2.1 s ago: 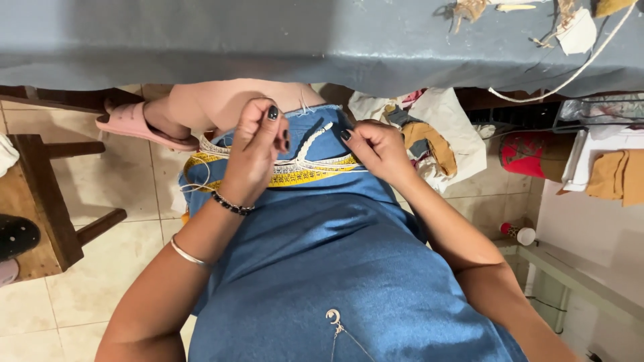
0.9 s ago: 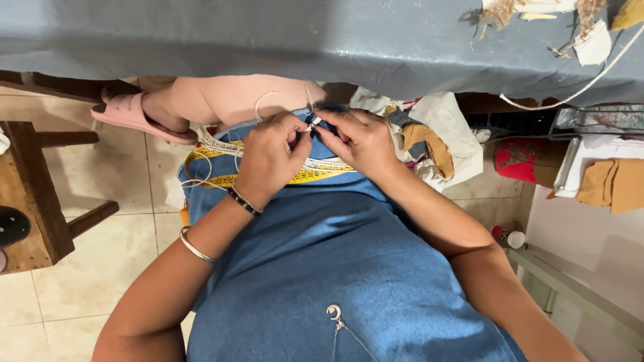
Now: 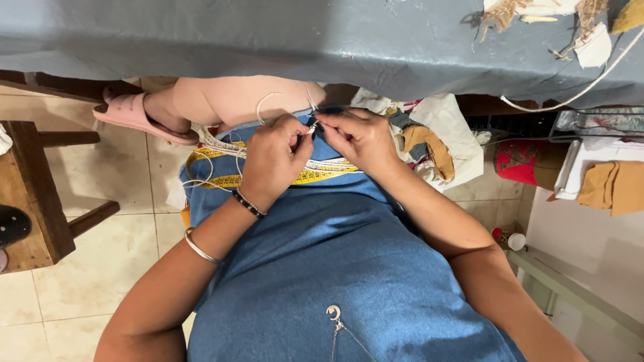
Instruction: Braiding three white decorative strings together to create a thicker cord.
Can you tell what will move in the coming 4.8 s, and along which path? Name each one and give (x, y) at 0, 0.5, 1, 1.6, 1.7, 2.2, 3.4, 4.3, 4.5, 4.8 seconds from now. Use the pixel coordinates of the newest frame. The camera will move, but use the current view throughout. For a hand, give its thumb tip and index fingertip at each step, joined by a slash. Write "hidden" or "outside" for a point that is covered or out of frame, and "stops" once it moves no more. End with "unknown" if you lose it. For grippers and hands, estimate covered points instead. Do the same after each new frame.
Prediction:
white braided strings: (312, 162) (312, 163) (304, 160) (300, 159) (299, 159) (285, 171) hidden hidden hidden hidden
left hand: (308, 136)/(306, 131) (310, 135)/(306, 131) (301, 129)/(303, 131) (291, 141)/(283, 151) (291, 139)/(282, 152) (258, 179)/(259, 179) unknown
right hand: (322, 124)/(317, 116) (326, 125)/(320, 116) (325, 128)/(317, 122) (325, 131)/(347, 147) (323, 133)/(345, 149) (335, 161)/(329, 157) unknown

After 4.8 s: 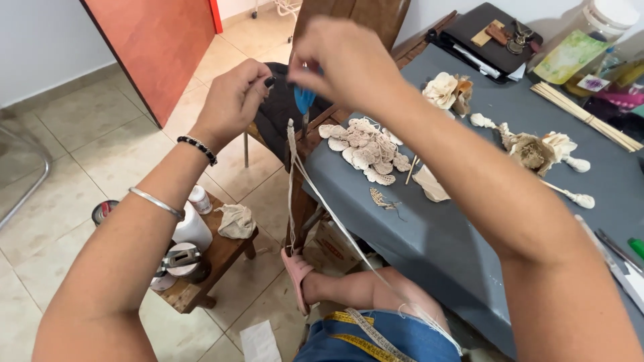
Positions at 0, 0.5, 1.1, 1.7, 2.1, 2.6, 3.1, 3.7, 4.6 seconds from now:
left hand: (262, 83)/(266, 88) (272, 95)/(276, 100) (272, 114)/(276, 115) (275, 109)/(278, 116) (276, 111)/(277, 114) (273, 112)/(264, 124) (284, 116)/(291, 119) (274, 113)/(284, 111) (295, 123)/(305, 112)
right hand: (288, 76)/(299, 74) (290, 104)/(289, 110) (274, 103)/(281, 100) (284, 51)/(269, 44) (288, 94)/(291, 106) (291, 90)/(284, 97) (296, 117)/(304, 114) (328, 107)/(328, 110) (320, 150)/(323, 156)

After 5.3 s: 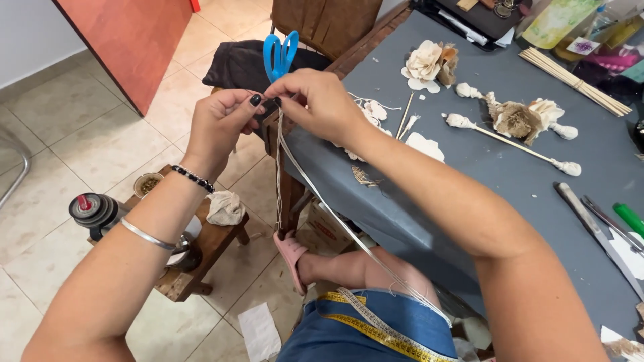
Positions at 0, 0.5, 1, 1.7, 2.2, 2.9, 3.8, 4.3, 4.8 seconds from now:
white braided strings: (280, 135) (279, 135) (278, 137) (280, 137) (280, 133) (280, 132) (303, 143) (307, 136) (305, 138)
left hand: (258, 98)/(261, 98) (261, 100)/(260, 96) (263, 95)/(266, 94) (272, 97)/(276, 92) (236, 96)/(246, 98) (256, 117)/(257, 114) (307, 140)/(309, 137) stops
right hand: (279, 99)/(267, 95) (271, 99)/(265, 99) (278, 93)/(282, 95) (281, 99)/(277, 95) (311, 72)/(308, 76) (330, 89)/(310, 73) (311, 154)/(306, 122) (321, 149)/(313, 128) (315, 146)/(312, 122)

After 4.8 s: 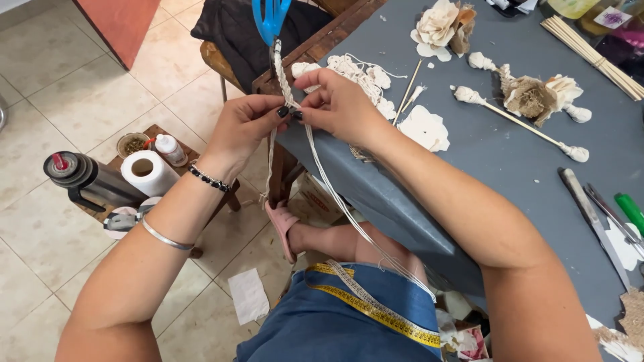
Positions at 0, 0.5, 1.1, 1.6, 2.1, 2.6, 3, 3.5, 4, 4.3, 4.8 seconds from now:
white braided strings: (290, 105) (290, 103) (291, 101) (293, 104) (294, 106) (298, 108) (298, 108) (298, 111) (299, 115) (296, 112) (293, 107)
left hand: (290, 108)/(292, 100) (291, 113)/(294, 96) (278, 113)/(281, 96) (251, 174)/(259, 174) (305, 220)/(320, 208) (331, 217)/(342, 213) (333, 215)/(342, 210) (353, 211)/(358, 205) (303, 141)/(302, 129) (293, 130)/(296, 120) (289, 112)/(293, 110)
right hand: (300, 115)/(298, 87) (298, 105)/(296, 95) (296, 110)/(297, 110) (299, 111)/(298, 109) (305, 108)/(297, 112) (300, 119)/(301, 114) (302, 113)/(298, 119) (295, 123)/(296, 122) (296, 121)/(295, 120) (297, 116)/(295, 116) (302, 121)/(302, 119)

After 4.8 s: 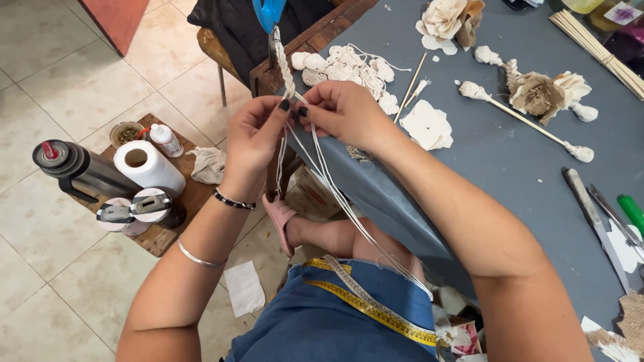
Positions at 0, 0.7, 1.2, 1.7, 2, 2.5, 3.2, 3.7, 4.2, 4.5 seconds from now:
white braided strings: (291, 97) (284, 95) (285, 100) (287, 97) (286, 97) (278, 99) (274, 106) (278, 109) (283, 108) (275, 103)
left hand: (286, 102)/(290, 100) (271, 114)/(281, 101) (289, 112)/(288, 109) (282, 95)/(282, 97) (284, 98)/(283, 102) (280, 100)/(284, 105) (274, 106)/(274, 104) (273, 110)/(277, 108) (280, 114)/(285, 105) (276, 113)/(277, 104)
right hand: (300, 112)/(300, 109) (291, 106)/(291, 106) (287, 109)/(294, 108) (295, 110)/(299, 107) (300, 110)/(298, 112) (281, 138)/(285, 151) (325, 137)/(309, 148) (553, 350)/(528, 345) (407, 256)/(381, 232) (279, 88)/(276, 91)

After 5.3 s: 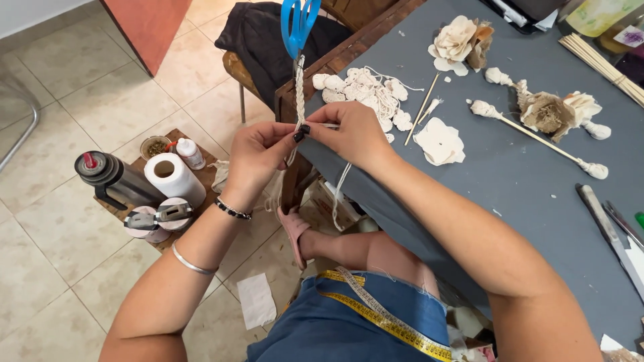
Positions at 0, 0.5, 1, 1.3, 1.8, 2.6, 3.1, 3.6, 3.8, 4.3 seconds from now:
white braided strings: (301, 122) (304, 124) (303, 125) (304, 123) (308, 128) (303, 131) (302, 131) (300, 138) (303, 138) (308, 132)
left hand: (300, 132)/(297, 128) (312, 141)/(312, 151) (314, 147)/(308, 147) (298, 122)/(298, 126) (308, 128)/(310, 131) (301, 135)/(302, 127) (290, 141)/(292, 138) (317, 163)/(315, 163) (316, 161)/(310, 164) (305, 135)/(307, 135)
right hand: (305, 126)/(306, 125) (307, 125)/(308, 123) (310, 133)/(311, 133) (310, 132)/(310, 132) (309, 160)/(305, 171) (310, 118)/(311, 123) (310, 130)/(306, 131) (311, 137)/(306, 139) (310, 141)/(308, 141) (319, 138)/(316, 141)

